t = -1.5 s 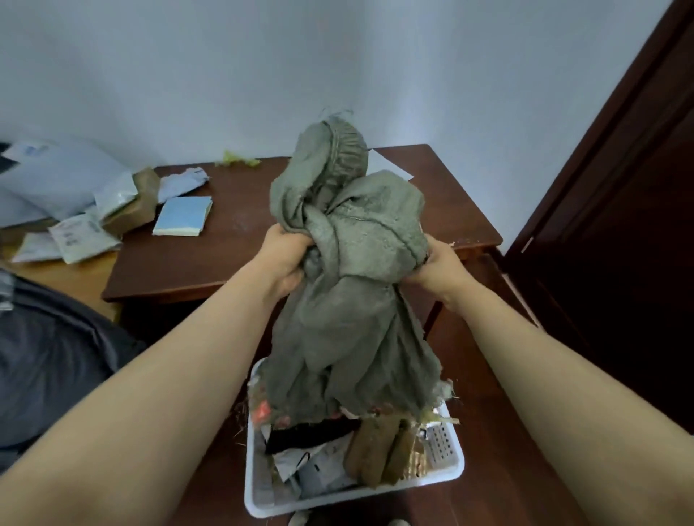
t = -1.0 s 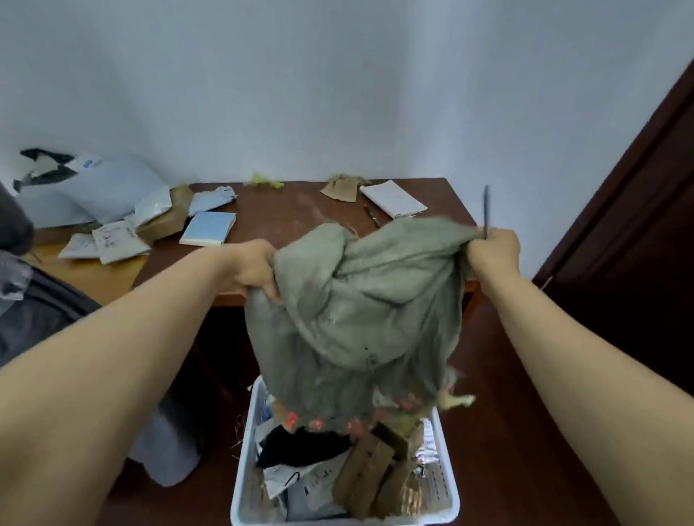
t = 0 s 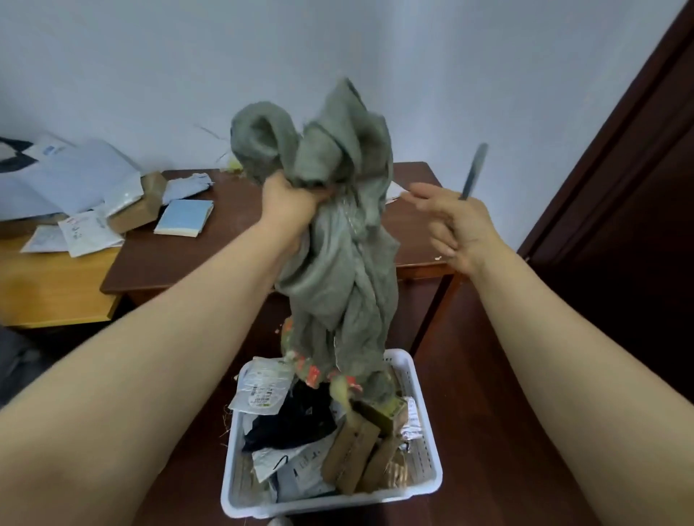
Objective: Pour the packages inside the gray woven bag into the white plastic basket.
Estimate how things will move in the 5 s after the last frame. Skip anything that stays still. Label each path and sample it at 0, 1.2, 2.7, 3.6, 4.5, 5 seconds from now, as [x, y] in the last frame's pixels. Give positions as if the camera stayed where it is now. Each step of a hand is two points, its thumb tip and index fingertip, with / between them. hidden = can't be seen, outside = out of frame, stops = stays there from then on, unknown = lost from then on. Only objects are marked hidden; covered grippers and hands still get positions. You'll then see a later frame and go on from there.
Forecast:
gray woven bag: [336, 239] [355, 274] [351, 322] [378, 294] [370, 293] [419, 373]
slim metal cutter (scissors): [473, 176] [420, 212] [375, 278] [508, 266] [448, 294] [454, 346]
left hand: [338, 182]/[321, 169] [353, 293]/[298, 229] [339, 284]/[351, 285] [371, 261]/[345, 249] [338, 293]/[308, 291] [390, 345]/[399, 340]
right hand: [417, 208]/[409, 197] [382, 230]/[387, 234] [352, 313]/[356, 268] [472, 262]/[451, 284] [391, 312]/[406, 303] [415, 347]/[405, 366]

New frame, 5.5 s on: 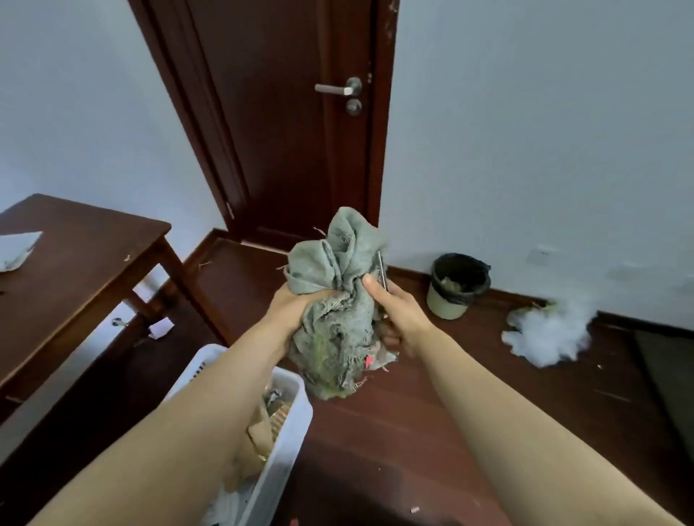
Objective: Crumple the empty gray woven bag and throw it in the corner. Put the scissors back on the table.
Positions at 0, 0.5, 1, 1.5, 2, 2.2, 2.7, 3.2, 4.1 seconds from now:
gray woven bag: [338, 306] outside outside outside outside outside outside outside outside
slim metal cutter (scissors): [382, 273] outside outside outside outside outside outside outside outside
left hand: [351, 288]/[333, 281] outside outside outside outside outside outside outside outside
right hand: [359, 277]/[360, 289] outside outside outside outside outside outside outside outside

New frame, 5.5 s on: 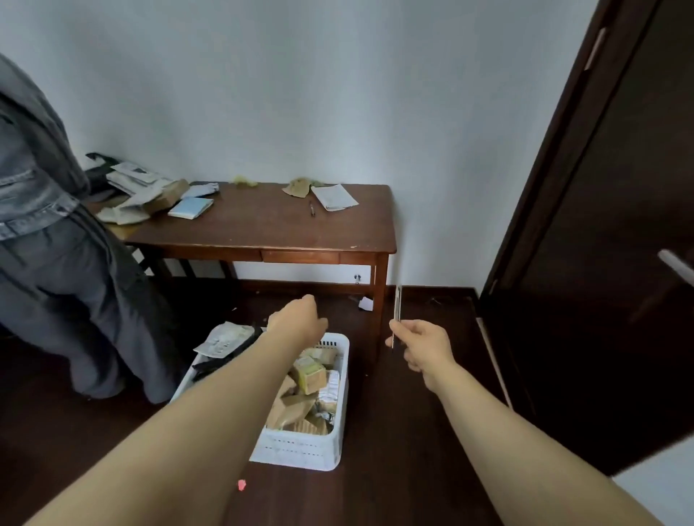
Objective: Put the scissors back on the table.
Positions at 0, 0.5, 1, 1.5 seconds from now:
slim metal cutter (scissors): [397, 314] [359, 233] [357, 226] [355, 226]
left hand: [323, 317]/[309, 301] [302, 227]/[292, 221] [320, 216]/[312, 216] [325, 221]/[317, 222]
right hand: [392, 322]/[391, 328] [357, 239]/[358, 241] [356, 229]/[359, 232] [357, 229]/[361, 231]

